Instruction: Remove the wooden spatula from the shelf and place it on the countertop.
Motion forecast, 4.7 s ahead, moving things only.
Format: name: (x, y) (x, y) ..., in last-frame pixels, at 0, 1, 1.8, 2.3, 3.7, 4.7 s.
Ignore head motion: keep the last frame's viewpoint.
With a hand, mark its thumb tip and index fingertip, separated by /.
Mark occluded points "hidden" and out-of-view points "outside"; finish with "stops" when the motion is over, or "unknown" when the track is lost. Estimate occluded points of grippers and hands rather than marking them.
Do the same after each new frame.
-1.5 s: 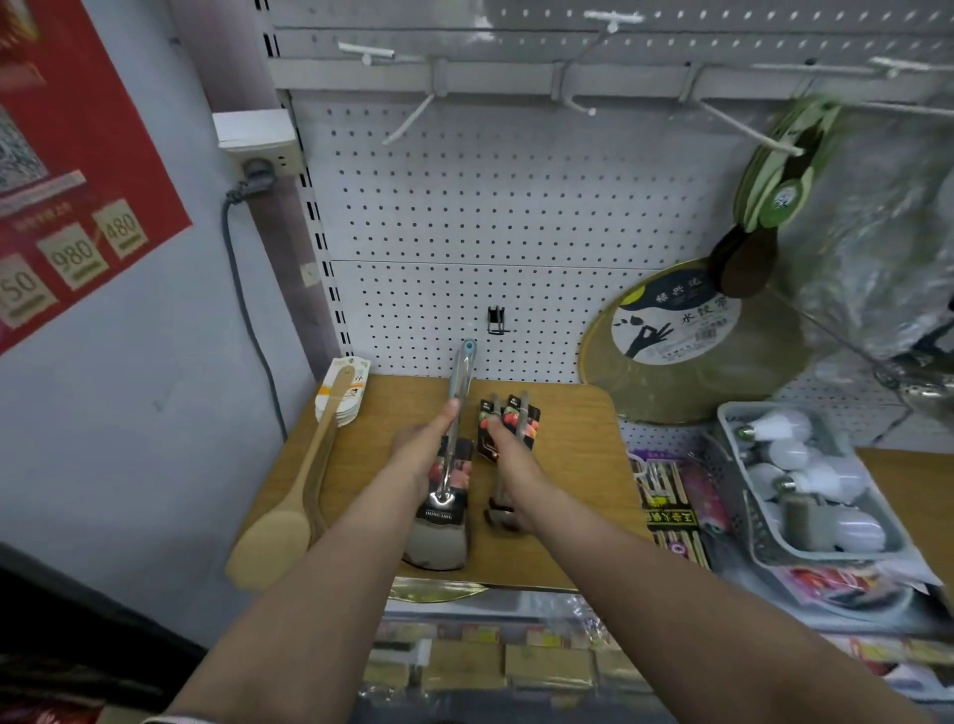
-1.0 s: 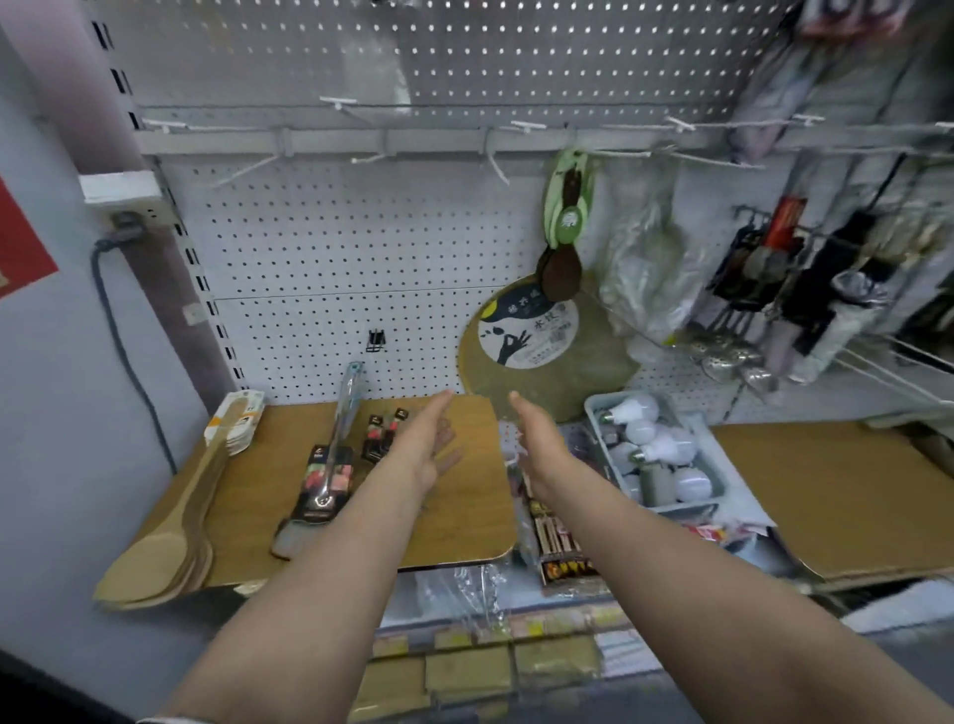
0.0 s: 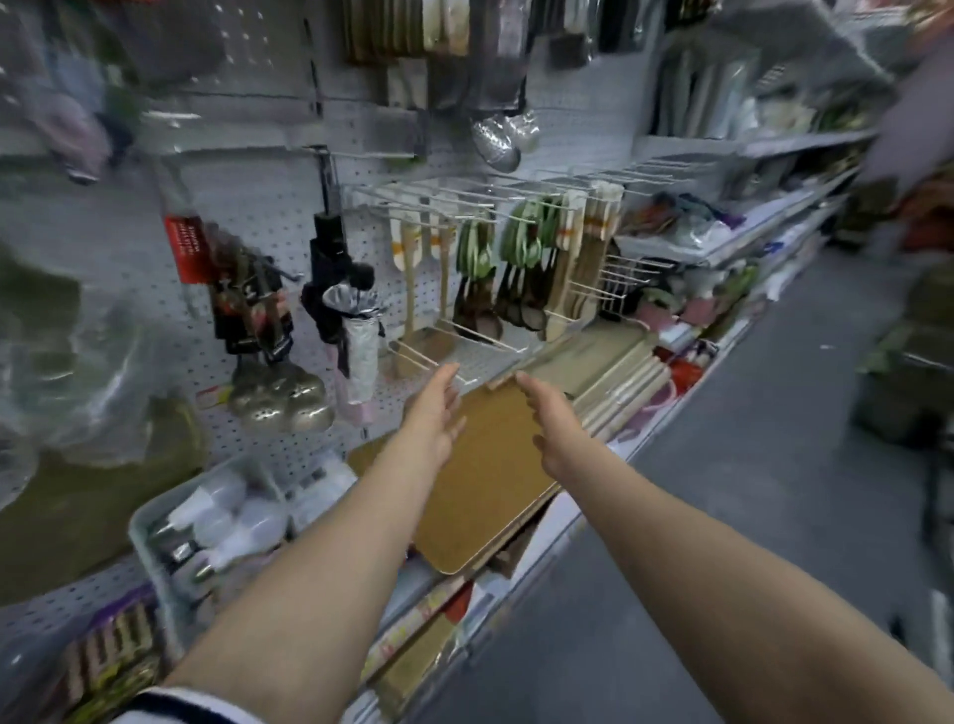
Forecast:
bunch of light wooden spatulas: (590, 251) (590, 251) (592, 252) (595, 253) (639, 277) (671, 341)
left hand: (463, 364)/(459, 375) (655, 244)/(644, 253) (615, 201)/(582, 214) (620, 211)/(599, 211) (673, 215)/(640, 220) (683, 261)/(666, 268)
right hand: (509, 373)/(514, 382) (683, 257)/(671, 272) (618, 219)/(604, 232) (617, 221)/(595, 235) (665, 270)/(644, 275) (721, 304)/(673, 340)

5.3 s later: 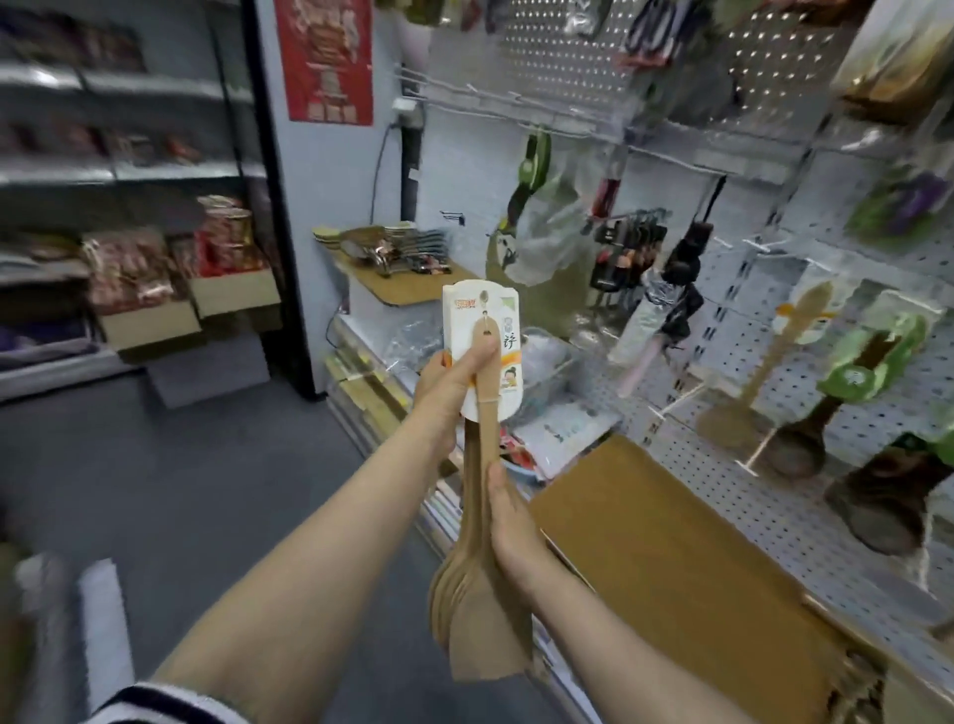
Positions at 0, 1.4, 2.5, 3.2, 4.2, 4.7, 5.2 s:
bunch of light wooden spatulas: (481, 478) (258, 262) (349, 235) (370, 250) (370, 254) (368, 248) (385, 237)
left hand: (496, 343)/(483, 348) (256, 194)/(258, 205) (371, 189)/(371, 199) (398, 215)/(395, 226) (389, 219)/(390, 231) (381, 214)/(383, 226) (388, 184)/(394, 196)
right hand: (487, 448)/(460, 466) (247, 218)/(256, 255) (354, 209)/(351, 217) (377, 221)/(368, 228) (379, 226)/(372, 239) (377, 220)/(373, 233) (393, 190)/(403, 210)

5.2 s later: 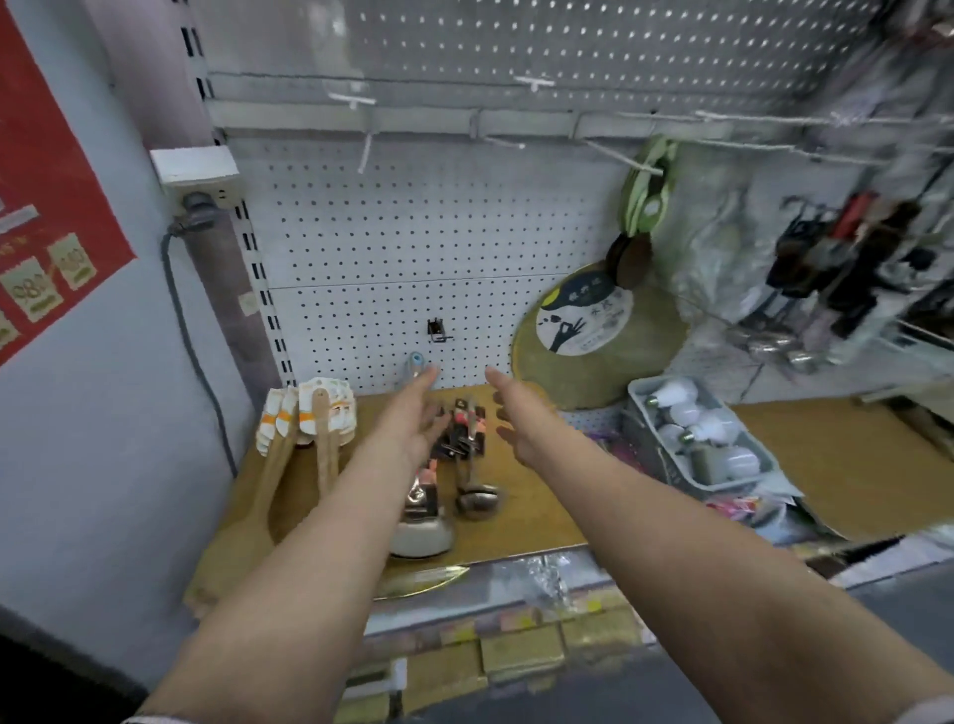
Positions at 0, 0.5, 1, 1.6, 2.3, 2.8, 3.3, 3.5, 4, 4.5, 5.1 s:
left hand: (445, 367)/(441, 378) (816, 403)/(803, 420) outside outside outside outside outside outside outside outside outside
right hand: (483, 372)/(491, 389) (896, 421)/(869, 431) outside outside outside outside outside outside outside outside outside

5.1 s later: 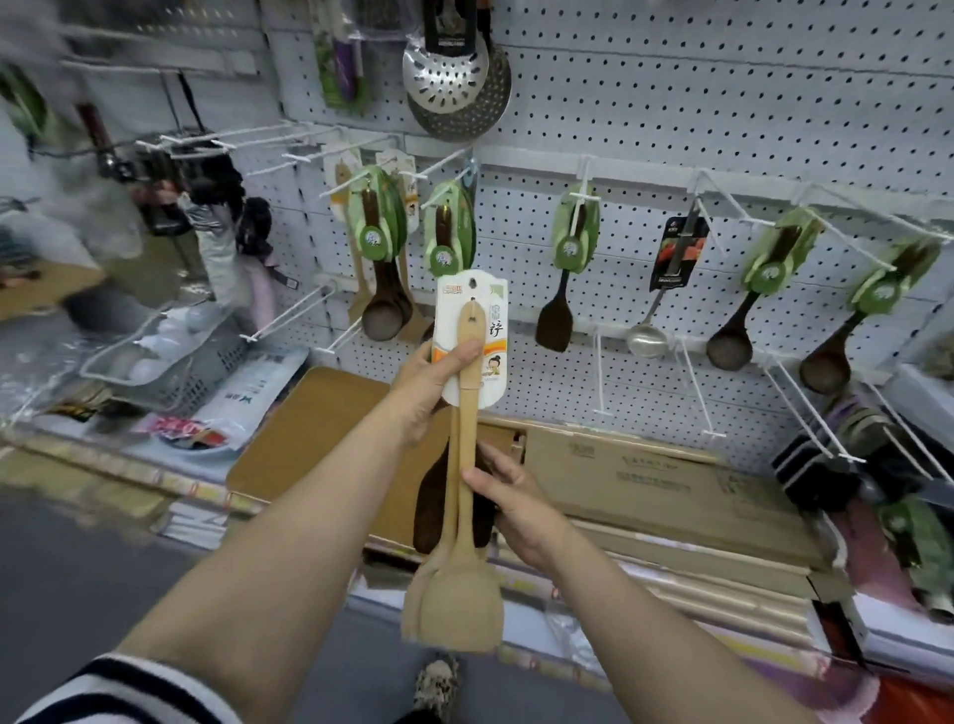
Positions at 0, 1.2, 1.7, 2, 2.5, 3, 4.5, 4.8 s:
small bunch of light wooden spatulas: (464, 460) outside outside outside outside outside outside outside
dark wooden spatulas with green labels: (444, 470) outside outside outside outside outside outside outside
left hand: (482, 349)/(472, 344) outside outside outside outside outside outside outside
right hand: (456, 477)/(459, 448) outside outside outside outside outside outside outside

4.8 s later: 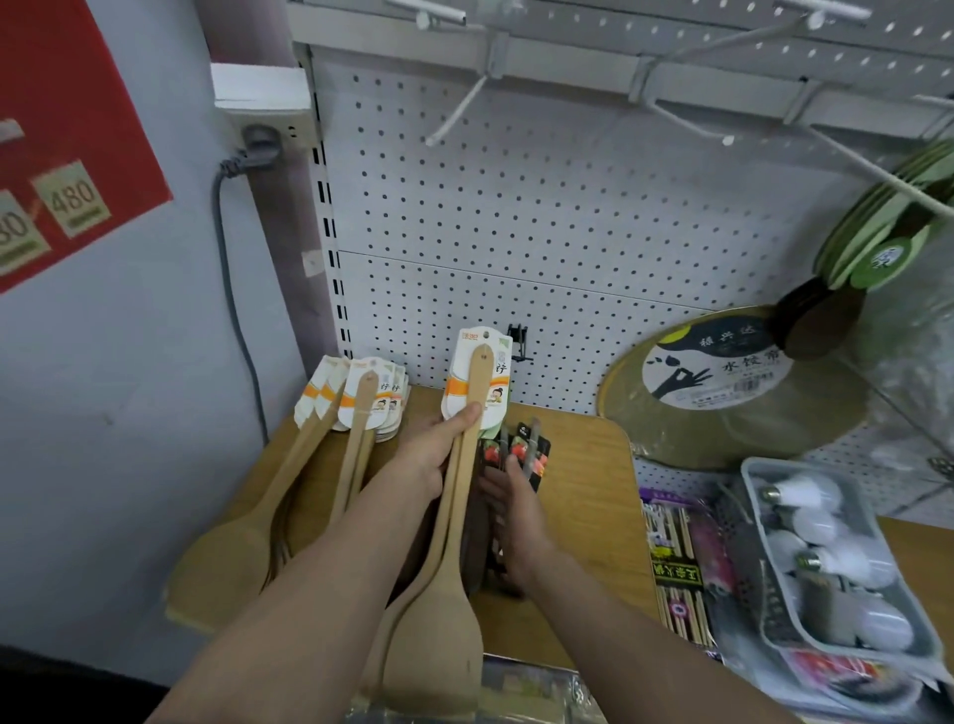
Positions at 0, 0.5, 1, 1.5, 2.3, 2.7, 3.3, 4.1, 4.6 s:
small bunch of light wooden spatulas: (453, 519) (445, 526) (451, 530) (483, 529) (508, 539) (495, 536) (430, 511) (342, 494) (352, 484)
dark wooden spatulas with green labels: (473, 515) (466, 518) (472, 519) (504, 514) (527, 523) (517, 512) (450, 484) (356, 455) (334, 466)
steel ladles with black labels: (526, 475) (520, 481) (561, 484) (576, 493) (578, 506) stops
left hand: (486, 409)/(475, 423) (475, 417)/(467, 429) (481, 421)/(468, 438) (510, 414)/(503, 433) (522, 429)/(518, 447) (517, 416)/(510, 443) (447, 386)/(445, 408) (365, 370)/(361, 389) (354, 389)/(365, 408)
right hand: (506, 459)/(473, 471) (499, 453)/(480, 479) (533, 438)/(532, 474) (539, 459)/(532, 493) (537, 482)/(509, 495) (531, 472)/(502, 489) (450, 442)/(429, 463) (313, 430)/(352, 431) (331, 433)/(345, 443)

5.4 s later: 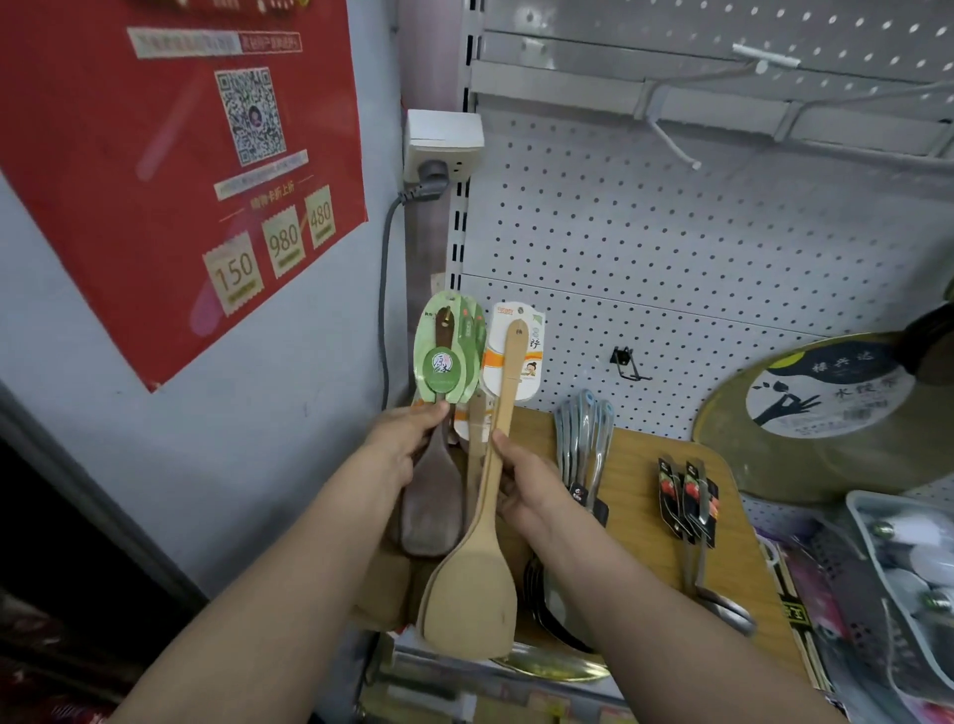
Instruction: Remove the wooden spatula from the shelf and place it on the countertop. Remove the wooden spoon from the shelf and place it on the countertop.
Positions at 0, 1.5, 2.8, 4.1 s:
small bunch of light wooden spatulas: (490, 481) (429, 492) (429, 492) hidden
dark wooden spatulas with green labels: (440, 425) (599, 462) (664, 512) outside
left hand: (455, 405)/(450, 411) (572, 395)/(573, 410) (639, 467)/(618, 475) outside
right hand: (488, 437)/(480, 451) (578, 480)/(577, 476) (644, 533)/(646, 536) outside

